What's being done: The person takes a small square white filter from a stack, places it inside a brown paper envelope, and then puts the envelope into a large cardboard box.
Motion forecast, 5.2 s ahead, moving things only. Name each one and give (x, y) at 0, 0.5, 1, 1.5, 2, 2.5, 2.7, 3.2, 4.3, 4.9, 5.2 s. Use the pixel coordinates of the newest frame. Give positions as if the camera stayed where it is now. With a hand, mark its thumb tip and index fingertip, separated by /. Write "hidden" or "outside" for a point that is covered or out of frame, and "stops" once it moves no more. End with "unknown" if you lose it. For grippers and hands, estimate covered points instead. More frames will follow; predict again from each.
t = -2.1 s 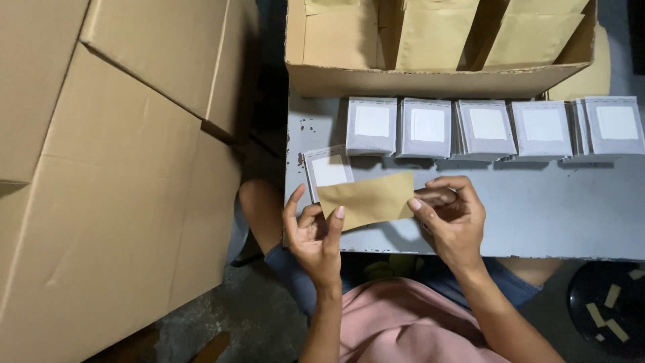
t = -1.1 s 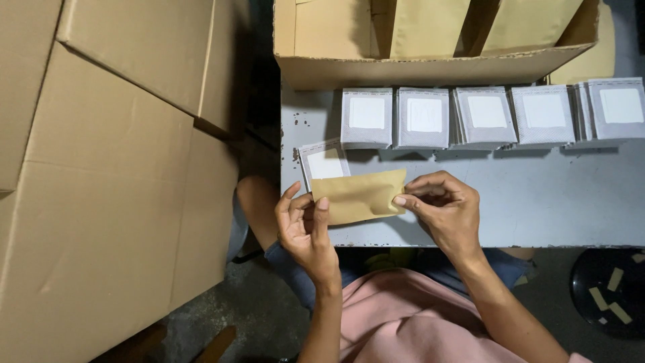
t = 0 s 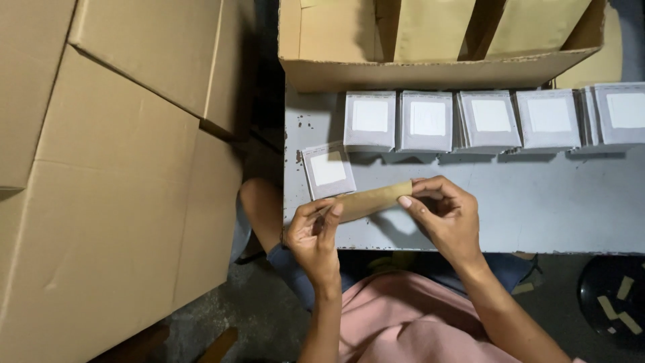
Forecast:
brown paper envelope: (371, 201) (373, 211) (365, 215) (363, 214) (300, 229) (258, 212) (264, 218) (270, 237) (289, 218) (308, 221) (327, 221)
square white filter packet: (329, 169) (329, 169) (329, 169) (329, 169) (329, 169) (329, 169) (329, 169) (333, 181) (386, 201) (381, 212) (395, 218)
left hand: (340, 204)/(329, 200) (334, 213)/(335, 213) (308, 229)/(326, 224) (346, 261)/(312, 198) (308, 261)/(249, 215) (259, 228)/(217, 211) (267, 231)/(218, 212) (275, 259)/(249, 221) (280, 233)/(275, 203) (320, 236)/(276, 207) (341, 234)/(310, 205)
right hand: (402, 200)/(408, 192) (400, 213)/(388, 215) (387, 226)/(379, 215) (398, 282)/(383, 226) (390, 242)/(379, 234) (353, 215)/(355, 186) (339, 217)/(342, 180) (329, 214)/(349, 172) (388, 219)/(396, 207) (388, 226)/(381, 222) (398, 229)/(392, 225)

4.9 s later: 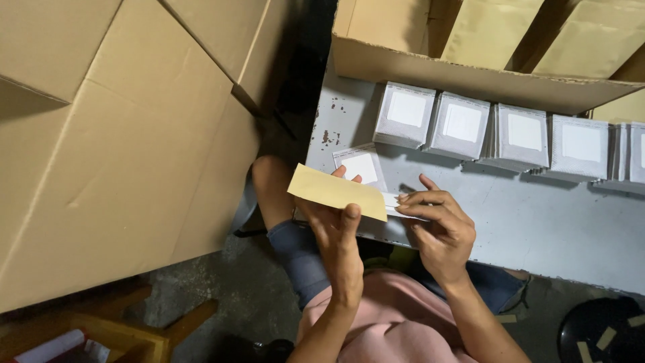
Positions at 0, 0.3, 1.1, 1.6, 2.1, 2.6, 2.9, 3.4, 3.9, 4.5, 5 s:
brown paper envelope: (338, 193) (356, 196) (356, 196) (418, 210) (432, 202) (394, 209) (398, 220) (456, 217) outside outside outside
square white filter packet: (399, 207) (411, 215) hidden hidden hidden hidden hidden hidden hidden hidden hidden
left hand: (351, 206)/(306, 176) (372, 208)/(339, 179) (363, 210)/(332, 176) (365, 222)/(365, 170) (405, 232)/(391, 197) (375, 217)/(360, 192) (378, 209)/(379, 222) (424, 216)/(418, 204) (438, 117)/(438, 91) outside outside
right hand: (410, 216)/(406, 209) (418, 222)/(415, 215) (415, 215)/(419, 207) (432, 217)/(435, 209) (460, 203)/(456, 186) (406, 246)/(407, 224) (415, 251)/(410, 240) (487, 215)/(482, 205) outside outside outside

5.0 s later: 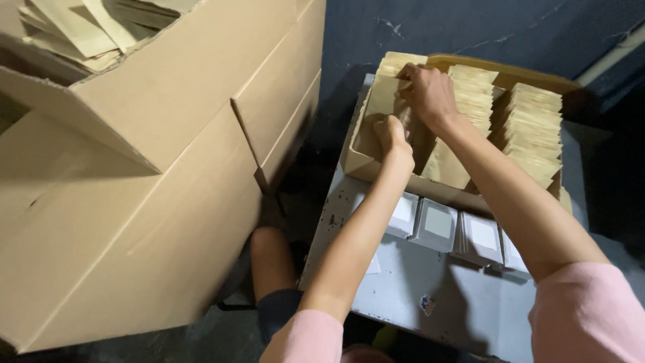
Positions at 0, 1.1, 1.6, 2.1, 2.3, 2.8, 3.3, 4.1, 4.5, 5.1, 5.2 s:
brown paper envelope: (383, 106) (393, 120) stops
brown paper envelope: (565, 202) (565, 202) (575, 208) (577, 207) (594, 199) (552, 231) (390, 261) (386, 267) (388, 263) stops
left hand: (392, 123)/(392, 116) (414, 175)/(408, 166) (379, 241)/(374, 234) (367, 250)/(361, 244) (366, 253)/(359, 246) (374, 254)/(370, 249) (364, 262)/(362, 275) (360, 258)/(356, 265) (363, 256)/(360, 263) (361, 251)/(358, 256) (360, 251)/(358, 256)
right hand: (402, 91)/(401, 77) (627, 136)/outside (554, 213)/(586, 204) (556, 214)/(600, 200) (601, 193)/(609, 193) (540, 255)/(550, 241) (410, 281)/(417, 271) (424, 270)/(429, 255) (427, 267)/(447, 266) (422, 269)/(436, 268) (419, 269)/(430, 264)

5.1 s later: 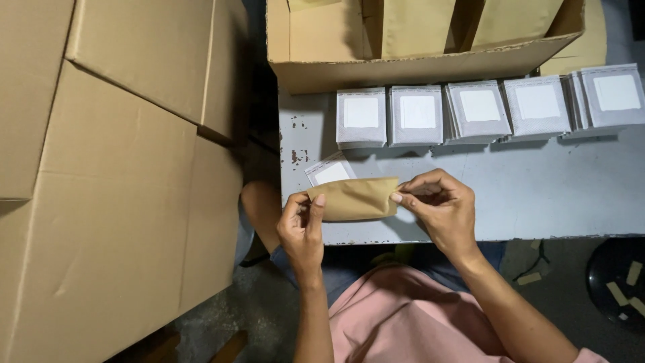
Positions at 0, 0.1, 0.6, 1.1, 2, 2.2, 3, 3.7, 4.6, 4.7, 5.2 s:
brown paper envelope: (353, 199) (352, 197) (353, 196) (358, 203) (358, 216) (378, 197) (363, 211) (308, 223) (277, 225) (280, 223) (277, 196)
square white filter packet: (332, 173) (332, 173) (332, 173) (332, 173) (332, 173) (332, 173) (332, 173) (332, 173) (334, 196) (340, 195) (374, 202)
left hand: (319, 198)/(320, 204) (319, 198)/(319, 203) (319, 200)/(318, 205) (320, 213)/(317, 214) (310, 219)/(314, 218) (326, 214)/(323, 211) (305, 232)/(312, 210) (331, 257)/(261, 208) (273, 248)/(241, 209) (277, 246)/(248, 205) (275, 209)/(254, 181)
right hand: (395, 194)/(410, 188) (391, 195)/(401, 186) (385, 198)/(391, 189) (386, 206)/(384, 195) (385, 218)/(375, 218) (420, 201)/(405, 197) (388, 226)/(383, 214) (376, 246)/(369, 234) (338, 218)/(351, 170) (336, 219)/(347, 172) (379, 196)/(391, 166)

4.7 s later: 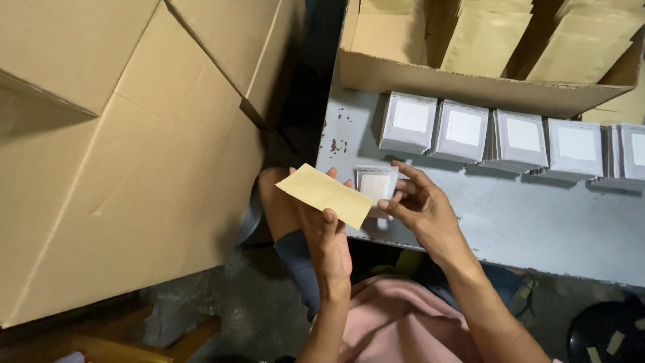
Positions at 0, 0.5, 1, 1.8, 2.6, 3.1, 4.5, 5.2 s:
brown paper envelope: (324, 196) (327, 170) (353, 168) (377, 187) (385, 192) (379, 195) (383, 208) (400, 217)
square white filter packet: (376, 188) (406, 202) (424, 208) (433, 218) (428, 221) hidden hidden hidden
left hand: (329, 211)/(293, 174) (333, 177)/(305, 153) (358, 176)/(325, 150) (400, 206)/(342, 163) (410, 207)/(348, 171) (402, 215)/(341, 174) (361, 202)/(370, 210) (381, 202)/(385, 212)
right hand: (375, 205)/(391, 165) (418, 194)/(434, 168) (425, 216)/(448, 203) (430, 215)/(440, 213) (425, 217)/(431, 217) (428, 215)/(431, 215) (405, 228)/(412, 223) (443, 219)/(424, 206)

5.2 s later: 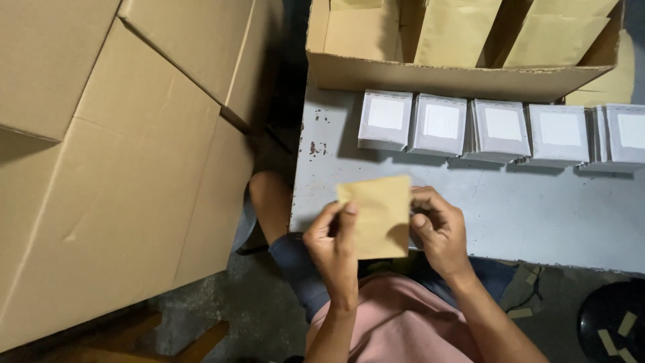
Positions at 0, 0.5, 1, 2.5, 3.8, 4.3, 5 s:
brown paper envelope: (376, 217) (414, 223) (404, 229) (472, 168) outside outside outside
left hand: (353, 203)/(360, 212) (384, 242)/(377, 256) (375, 249)/(373, 259) (424, 143)/(428, 126) outside outside outside
right hand: (418, 217)/(403, 204) (437, 195)/(434, 210) (429, 209)/(426, 202) (507, 154)/(513, 156) outside outside outside

